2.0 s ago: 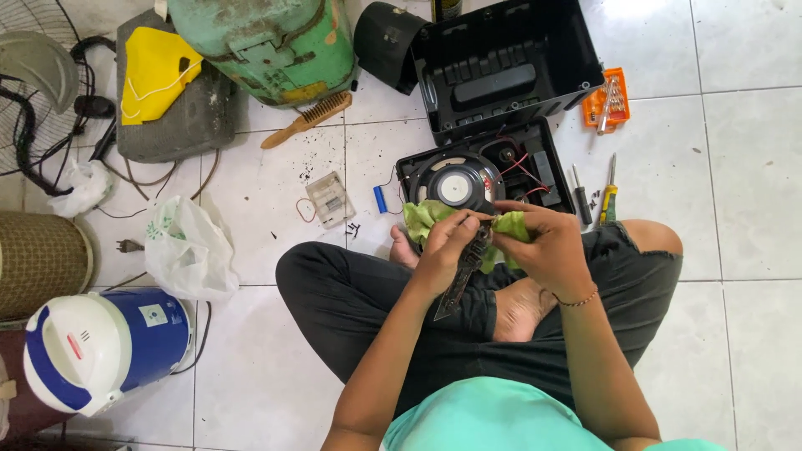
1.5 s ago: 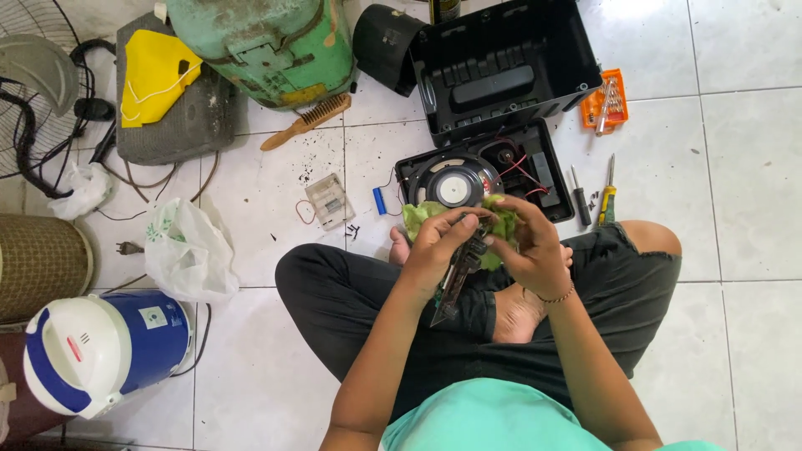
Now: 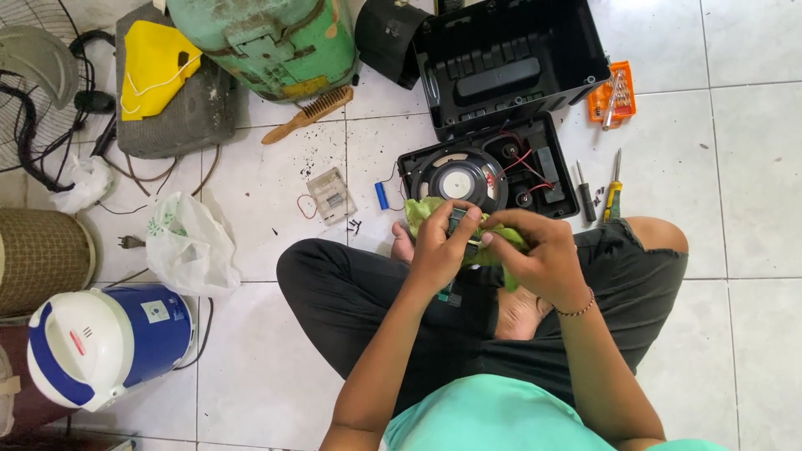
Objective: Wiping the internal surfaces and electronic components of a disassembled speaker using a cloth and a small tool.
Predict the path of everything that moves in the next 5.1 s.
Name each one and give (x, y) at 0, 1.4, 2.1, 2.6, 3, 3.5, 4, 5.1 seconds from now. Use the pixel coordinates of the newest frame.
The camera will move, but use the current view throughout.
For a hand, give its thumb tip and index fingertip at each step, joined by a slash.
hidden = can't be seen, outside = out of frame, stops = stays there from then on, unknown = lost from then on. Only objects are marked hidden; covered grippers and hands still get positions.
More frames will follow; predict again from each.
left hand: (474, 207)/(480, 209) (463, 204)/(476, 209) (461, 199)/(470, 203) (460, 200)/(471, 207) (465, 199)/(465, 195) (463, 203)/(474, 207) (466, 201)/(470, 196) (469, 199)/(472, 196)
right hand: (491, 237)/(489, 225) (477, 219)/(477, 217) (475, 219)/(480, 214) (476, 209)/(484, 209) (489, 206)/(494, 201) (497, 227)/(485, 218) (484, 225)/(486, 218) (486, 217)/(481, 216)

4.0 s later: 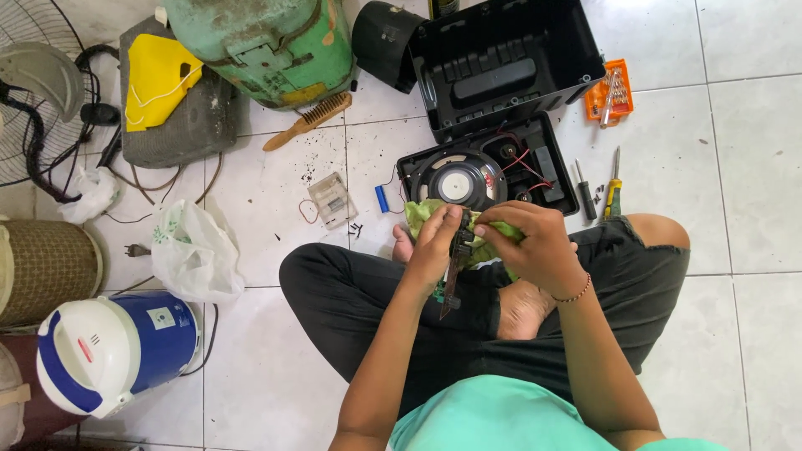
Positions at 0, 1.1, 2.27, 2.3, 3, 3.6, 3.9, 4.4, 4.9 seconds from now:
left hand: (460, 204)/(465, 199) (462, 202)/(467, 199) (450, 209)/(470, 209) (451, 210)/(470, 210) (457, 210)/(466, 206) (452, 208)/(474, 209) (458, 213)/(474, 213) (450, 207)/(467, 210) (437, 207)/(450, 207)
right hand: (479, 227)/(480, 220) (480, 219)/(475, 218) (494, 222)/(488, 213) (494, 222)/(487, 213) (489, 231)/(481, 224) (502, 213)/(492, 204) (482, 223)/(473, 219) (466, 223)/(464, 219) (456, 248)/(444, 246)

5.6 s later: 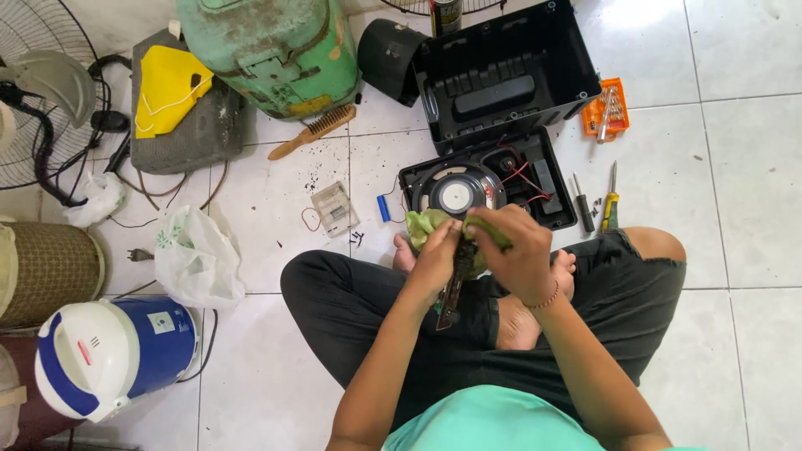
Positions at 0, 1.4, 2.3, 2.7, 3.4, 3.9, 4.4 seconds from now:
narrow circuit board: (455, 278) (455, 279) (469, 266) stops
right hand: (474, 224)/(471, 211) (484, 248)/(482, 235) (487, 238)/(493, 228) (484, 242)/(484, 233) (477, 237)/(477, 221) (480, 239)/(477, 235) (486, 233)/(480, 235)

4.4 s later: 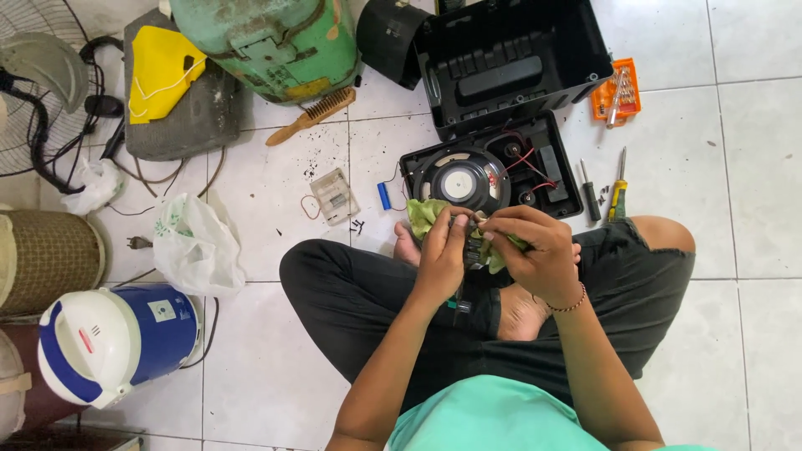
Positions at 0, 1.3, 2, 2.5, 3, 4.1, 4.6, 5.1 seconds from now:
right hand: (488, 226)/(482, 227) (485, 229)/(505, 226) (480, 239)/(508, 239) (478, 224)/(486, 225) (484, 237)/(500, 219) (492, 234)/(503, 221) (492, 237)/(495, 243) (494, 244)/(485, 246)

